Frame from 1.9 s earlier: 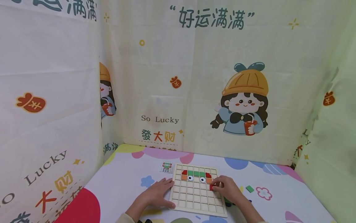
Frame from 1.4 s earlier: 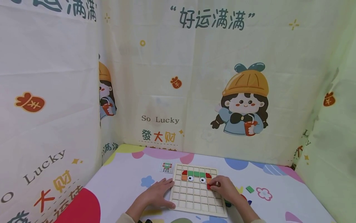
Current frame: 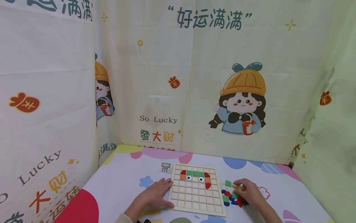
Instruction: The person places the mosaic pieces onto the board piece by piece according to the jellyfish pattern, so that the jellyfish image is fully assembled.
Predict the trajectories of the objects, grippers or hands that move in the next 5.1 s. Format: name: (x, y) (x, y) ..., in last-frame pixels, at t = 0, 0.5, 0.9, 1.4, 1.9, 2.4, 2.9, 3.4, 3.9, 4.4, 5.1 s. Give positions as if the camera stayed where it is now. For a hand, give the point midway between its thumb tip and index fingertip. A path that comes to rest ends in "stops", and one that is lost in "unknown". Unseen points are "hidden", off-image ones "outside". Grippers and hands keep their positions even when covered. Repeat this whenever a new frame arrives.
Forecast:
green square tile: (228, 183) (227, 184) (226, 185) (215, 184) (207, 185) (201, 185) stops
green square tile: (235, 195) (235, 195) (235, 195) (235, 195) (235, 195) (235, 195) (235, 195) (235, 195) (235, 195) (235, 194) (223, 189)
right hand: (234, 190) (228, 188) (227, 188) (216, 187) (208, 189) (203, 190) (207, 189) (225, 190) (234, 198) (236, 197) (225, 193)

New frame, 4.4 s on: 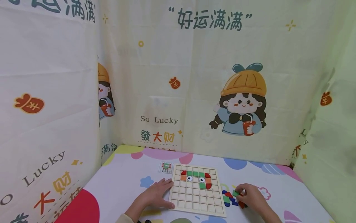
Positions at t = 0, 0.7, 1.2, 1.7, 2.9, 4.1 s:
green square tile: (236, 194) (224, 189) (212, 188) (205, 188) (196, 185) (196, 185)
right hand: (237, 198) (225, 193) (214, 193) (206, 191) (202, 189) (227, 202)

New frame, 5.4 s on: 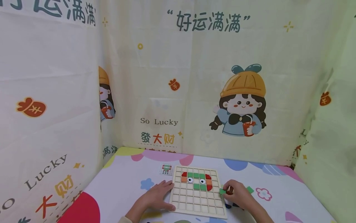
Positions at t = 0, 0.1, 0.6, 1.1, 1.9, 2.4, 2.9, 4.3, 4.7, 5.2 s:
green square tile: (222, 192) (220, 191) (214, 188) (206, 186) (200, 187) (193, 186) (190, 185) stops
right hand: (224, 196) (222, 195) (215, 192) (209, 191) (202, 191) (194, 189) (191, 190) (224, 191) (231, 195) (229, 195)

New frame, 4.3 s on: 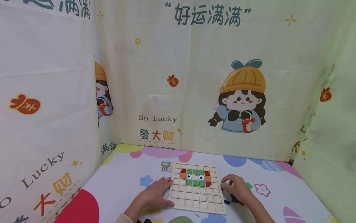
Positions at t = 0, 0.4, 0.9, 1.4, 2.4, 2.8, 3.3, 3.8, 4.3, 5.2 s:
red quarter-circle tile: hidden (228, 189) (227, 188) (228, 188) (207, 184) (199, 183) (192, 183) (185, 182) stops
right hand: (223, 187) (230, 192) (228, 191) (228, 192) (208, 189) (200, 188) (193, 187) (185, 186) (183, 186) (196, 185)

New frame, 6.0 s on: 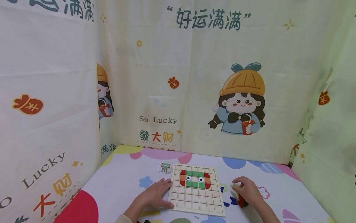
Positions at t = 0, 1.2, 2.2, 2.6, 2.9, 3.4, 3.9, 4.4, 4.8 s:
green square tile: hidden (239, 187) (204, 188) (194, 191) stops
right hand: (234, 188) (241, 191) (205, 192) (195, 195) (195, 196) (196, 196) (200, 195) (226, 195) (241, 199)

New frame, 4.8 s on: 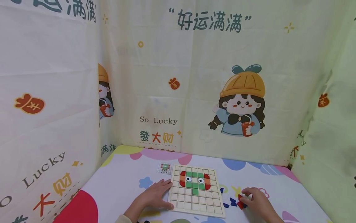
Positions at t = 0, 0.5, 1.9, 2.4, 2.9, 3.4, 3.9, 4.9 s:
red quarter-circle tile: (240, 197) (238, 196) (208, 190) (195, 190) (188, 191) stops
right hand: (241, 200) (238, 200) (209, 194) (195, 194) (188, 195) (188, 195) (187, 194) (220, 192)

